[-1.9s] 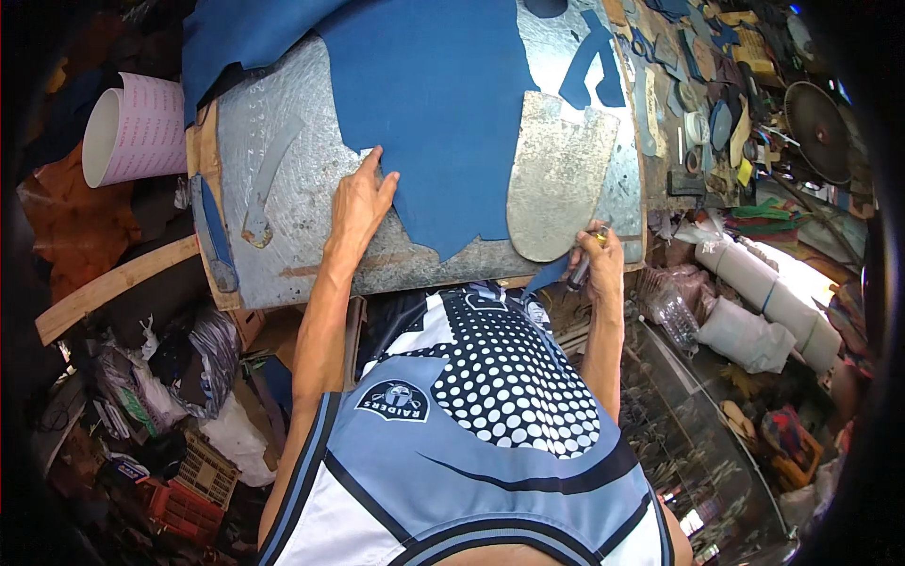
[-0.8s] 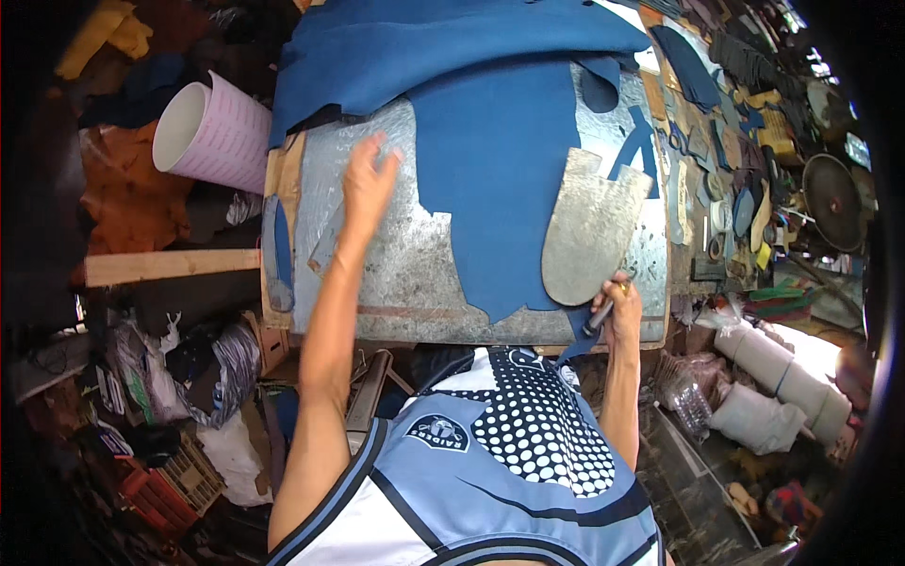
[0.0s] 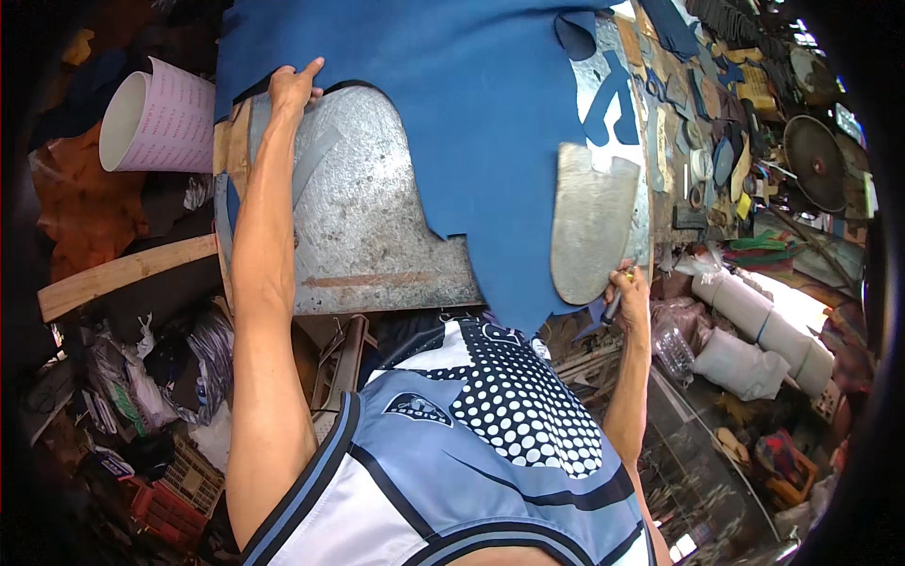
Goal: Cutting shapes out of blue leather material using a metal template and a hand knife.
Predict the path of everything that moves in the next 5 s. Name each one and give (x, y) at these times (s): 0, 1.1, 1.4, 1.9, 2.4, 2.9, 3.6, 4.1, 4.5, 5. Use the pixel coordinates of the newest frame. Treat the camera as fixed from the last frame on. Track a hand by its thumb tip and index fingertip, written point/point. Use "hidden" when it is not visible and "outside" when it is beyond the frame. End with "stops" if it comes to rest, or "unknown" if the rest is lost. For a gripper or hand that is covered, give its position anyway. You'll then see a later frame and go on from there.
large blue leather sheet: (474, 106) (477, 103) (426, 77) (442, 83) (445, 97) (454, 100) (454, 100) (454, 100) (460, 97) (511, 123)
wide rounded metal template: (591, 224) (583, 231) (521, 190) (552, 194) (628, 185) (603, 199) (653, 190) (644, 193) stops
narrow curved metal template: (310, 160) (310, 160) (310, 160) (310, 160) (310, 160) (310, 160) (322, 196) (398, 101) stops
hand knife with yellow band: (618, 293) (602, 304) (547, 271) (574, 278) (619, 277) (609, 282) (664, 261) (655, 267) (563, 269) (631, 299)
left hand: (320, 56)/(298, 69) (403, 59)/(388, 36) (364, 16)/outside (450, 105)/(427, 70) (533, 318)/(544, 274) (361, 217)/(336, 187) (336, 178)/(324, 165) (376, 106)/(346, 86) (374, 86)/(351, 71) (388, 88)/(379, 96)
right hand: (614, 271)/(617, 267) (601, 280)/(602, 275) (544, 246)/(549, 242) (572, 249)/(574, 244) (629, 250)/(634, 242) (618, 256)/(621, 245) (662, 237)/(665, 227) (650, 245)/(659, 237) (548, 264)/(566, 250) (617, 297)/(627, 291)

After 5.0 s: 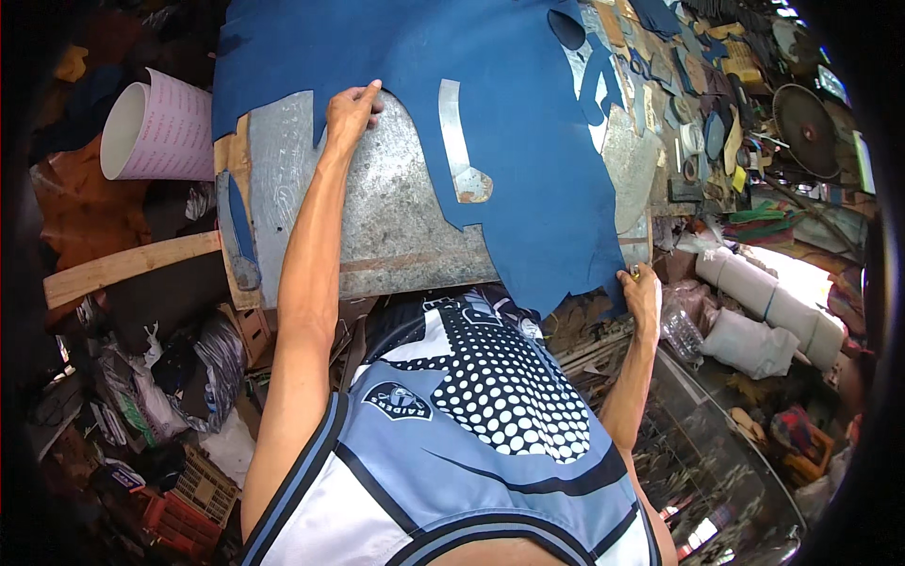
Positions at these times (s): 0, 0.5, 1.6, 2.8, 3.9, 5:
narrow curved metal template: (457, 146) (458, 145) (448, 170) (448, 172) (436, 172) hidden
hand knife with yellow band: (633, 276) hidden (494, 201) (505, 222) (592, 191) (427, 125)
left hand: (382, 82)/(374, 91) (430, 123)/(422, 96) (438, 174)/(428, 116) (442, 174)/(428, 104) (427, 170)/(418, 118) (497, 151)/(453, 123)
right hand: (620, 274)/(629, 268) (477, 203)/(496, 176) (482, 201)/(481, 189) (488, 225)/(493, 200) (587, 199)/(591, 186) (422, 129)/(431, 115)

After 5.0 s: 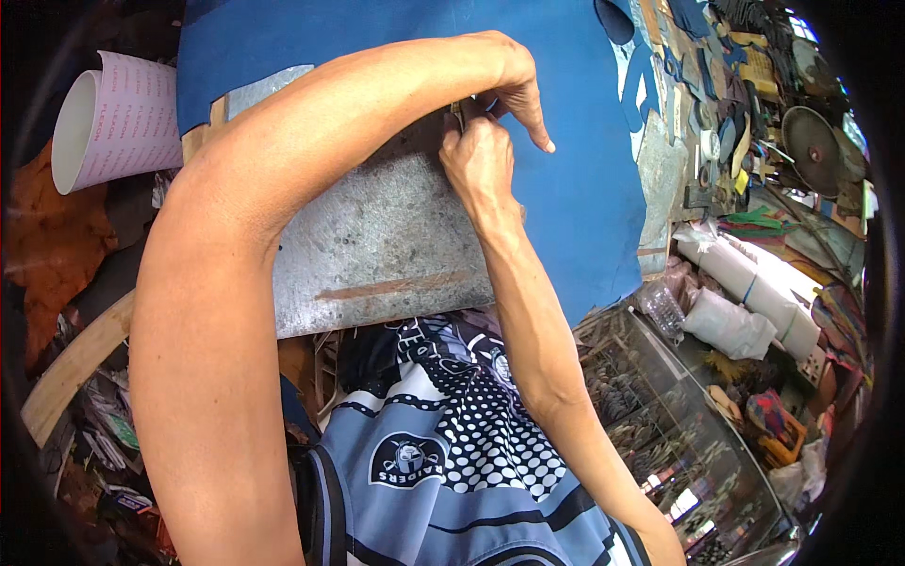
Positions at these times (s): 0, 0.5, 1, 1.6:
hand knife with yellow band: (457, 113) (458, 114) (461, 118) (461, 136)
left hand: (543, 156)/(481, 110) (544, 157)/(483, 110) (549, 157)/(487, 109) (525, 140)/(486, 110)
right hand: (452, 119)/(460, 100) (452, 115)/(457, 101) (453, 118)/(459, 107) (465, 144)/(469, 125)

